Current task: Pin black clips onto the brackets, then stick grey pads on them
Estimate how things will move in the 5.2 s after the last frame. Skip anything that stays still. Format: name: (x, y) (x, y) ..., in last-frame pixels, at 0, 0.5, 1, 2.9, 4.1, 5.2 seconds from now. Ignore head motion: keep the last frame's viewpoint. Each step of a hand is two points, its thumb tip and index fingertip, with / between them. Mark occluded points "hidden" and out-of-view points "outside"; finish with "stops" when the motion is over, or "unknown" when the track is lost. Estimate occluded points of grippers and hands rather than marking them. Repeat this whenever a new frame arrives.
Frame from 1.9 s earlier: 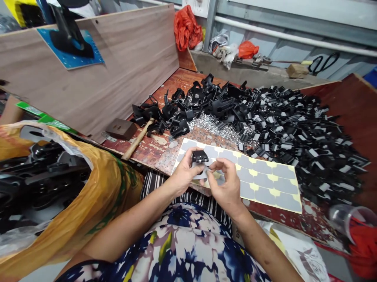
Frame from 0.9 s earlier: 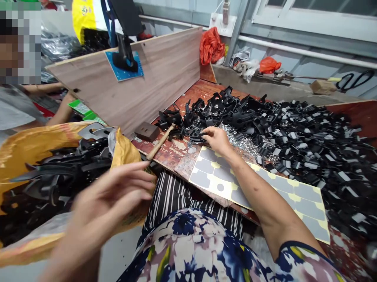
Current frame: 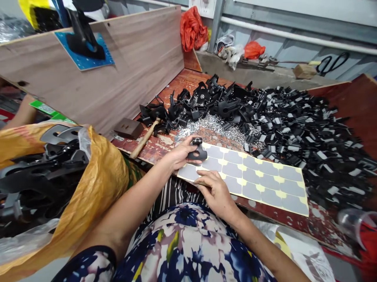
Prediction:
black bracket with clip: (197, 151) (196, 157) (199, 161) hidden hidden hidden
black bracket with clip: hidden hidden hidden (261, 114) (199, 154) (207, 165)
grey adhesive pad: (206, 181) (203, 166) (198, 166) hidden hidden hidden
grey adhesive pad: hidden hidden hidden (211, 168) (216, 185) (207, 169)
left hand: (200, 147)/(201, 137) (193, 144)/(200, 141) (195, 147)/(205, 148) unknown
right hand: (199, 184)/(194, 184) (215, 167)/(216, 160) (211, 165)/(213, 160) (262, 121)/(260, 107) (233, 183)/(234, 175) (218, 167)/(218, 166)

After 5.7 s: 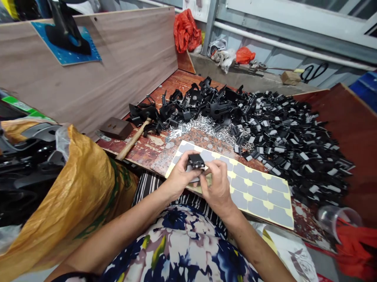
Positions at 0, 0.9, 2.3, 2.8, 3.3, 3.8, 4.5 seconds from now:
black bracket with clip: (196, 164) (9, 152) stops
black bracket with clip: hidden (223, 104) (188, 147) (192, 157) stops
grey adhesive pad: (183, 161) (183, 161) (200, 161) (193, 163) stops
left hand: (205, 171)/(199, 154) (146, 188)/(154, 170) (184, 134)/(191, 132) (185, 141)/(197, 141) (184, 142)/(196, 142) (187, 148)/(195, 143) (188, 151)/(194, 144)
right hand: (204, 174)/(202, 163) (224, 111)/(216, 99) (209, 158)/(213, 151) (202, 158)/(204, 155) (202, 160)/(202, 159) (202, 160)/(204, 158) (201, 161)/(201, 161)

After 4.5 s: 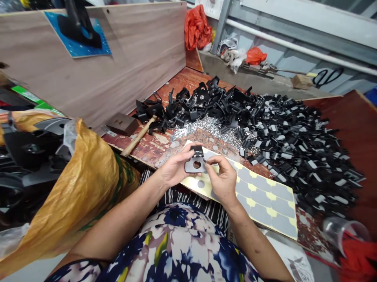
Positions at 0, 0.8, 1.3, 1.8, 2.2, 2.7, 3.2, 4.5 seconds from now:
black bracket with clip: hidden hidden (201, 142) (205, 152) (198, 148) (204, 162) (197, 161) (184, 172)
grey adhesive pad: (212, 158) (212, 158) (217, 161) (222, 164) (216, 180) (205, 168) (198, 167) (190, 164)
right hand: (208, 164)/(208, 164) (225, 138)/(222, 138) (211, 159)/(200, 151) (221, 171)/(216, 165) (231, 182)/(222, 180) (216, 165)/(221, 162) (210, 164)/(213, 163) (195, 173)/(195, 165)

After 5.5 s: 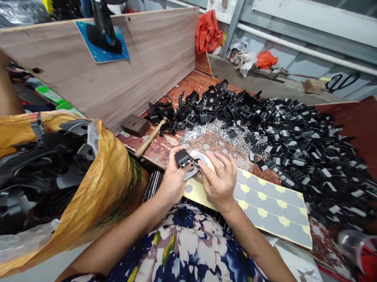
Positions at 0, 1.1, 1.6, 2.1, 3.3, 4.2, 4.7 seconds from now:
black bracket with clip: (186, 163) (182, 163) (125, 169) outside outside outside hidden
black bracket with clip: hidden hidden hidden (184, 120) (206, 188) (197, 165) (196, 166)
grey adhesive pad: (193, 166) (190, 168) (131, 175) outside outside outside hidden
grey adhesive pad: hidden (200, 161) (200, 161) (200, 161) (188, 158) (198, 171) (197, 172)
right hand: (203, 170)/(198, 163) (211, 171)/(233, 157) (196, 166)/(187, 163) (193, 123)/(184, 120) (209, 159)/(197, 145) (209, 166)/(210, 163) (208, 168)/(208, 166)

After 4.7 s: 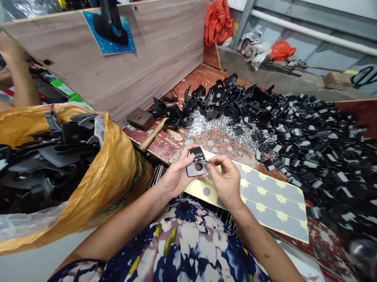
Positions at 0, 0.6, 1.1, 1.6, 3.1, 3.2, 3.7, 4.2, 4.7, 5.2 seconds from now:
yellow sheet of grey pads: (244, 193) (244, 192) (249, 192) (247, 182) (230, 167) (229, 165) (224, 165) (228, 164) stops
black bracket with clip: (197, 162) (119, 157) outside hidden hidden hidden hidden hidden hidden hidden
black bracket with clip: hidden hidden hidden hidden hidden hidden (231, 111) (218, 146) (210, 151) (219, 159)
grey adhesive pad: (198, 168) (118, 160) outside hidden hidden hidden hidden hidden hidden hidden
grey adhesive pad: (233, 210) (233, 210) (233, 210) (233, 210) (233, 210) (233, 210) (233, 210) (233, 210) (228, 174) (249, 165)
right hand: (210, 164)/(210, 163) (219, 186)/(220, 171) (217, 186)/(211, 169) (213, 187)/(206, 168) (203, 165)/(201, 152) (202, 165)/(201, 152) (234, 116)/(232, 118) (229, 153)/(224, 149) (224, 188)/(219, 187) (235, 164)/(238, 158)

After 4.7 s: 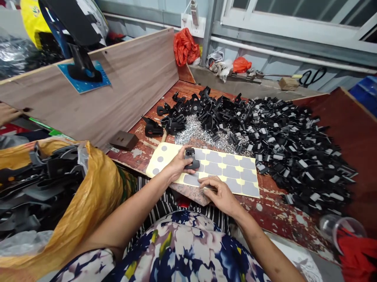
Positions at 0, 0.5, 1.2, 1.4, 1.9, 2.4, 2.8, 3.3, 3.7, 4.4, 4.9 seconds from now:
black bracket with clip: (191, 160) (198, 167) (198, 166) (197, 167) (190, 168) (140, 132) (149, 139) (149, 139) (149, 139) (149, 139) hidden
black bracket with clip: hidden hidden hidden hidden hidden (213, 130) (180, 157) (183, 157) (191, 164) (190, 164) (161, 136)
grey adhesive pad: (192, 180) (200, 173) (197, 171) (196, 171) (191, 177) hidden hidden hidden hidden hidden hidden
grey adhesive pad: (212, 169) (212, 169) (212, 169) (212, 169) (212, 169) (212, 169) (198, 167) (199, 196) (195, 172) (192, 173) (165, 143)
left hand: (196, 160)/(193, 149) (192, 153)/(200, 153) (192, 153)/(201, 154) (194, 158)/(200, 155) (194, 171)/(193, 157) (149, 127)/(127, 114) (185, 156)/(180, 145) (187, 157)/(182, 146) (186, 152)/(195, 152) (195, 164)/(193, 153) (167, 139)/(158, 126)
right hand: (204, 192)/(200, 192) (209, 169)/(211, 164) (207, 168)/(209, 165) (207, 169)/(207, 166) (207, 167)/(209, 155) (213, 125)/(208, 128) (204, 173)/(196, 168) (210, 181)/(207, 180) (203, 168)/(203, 164) (199, 167)/(197, 167) (214, 147)/(211, 146)

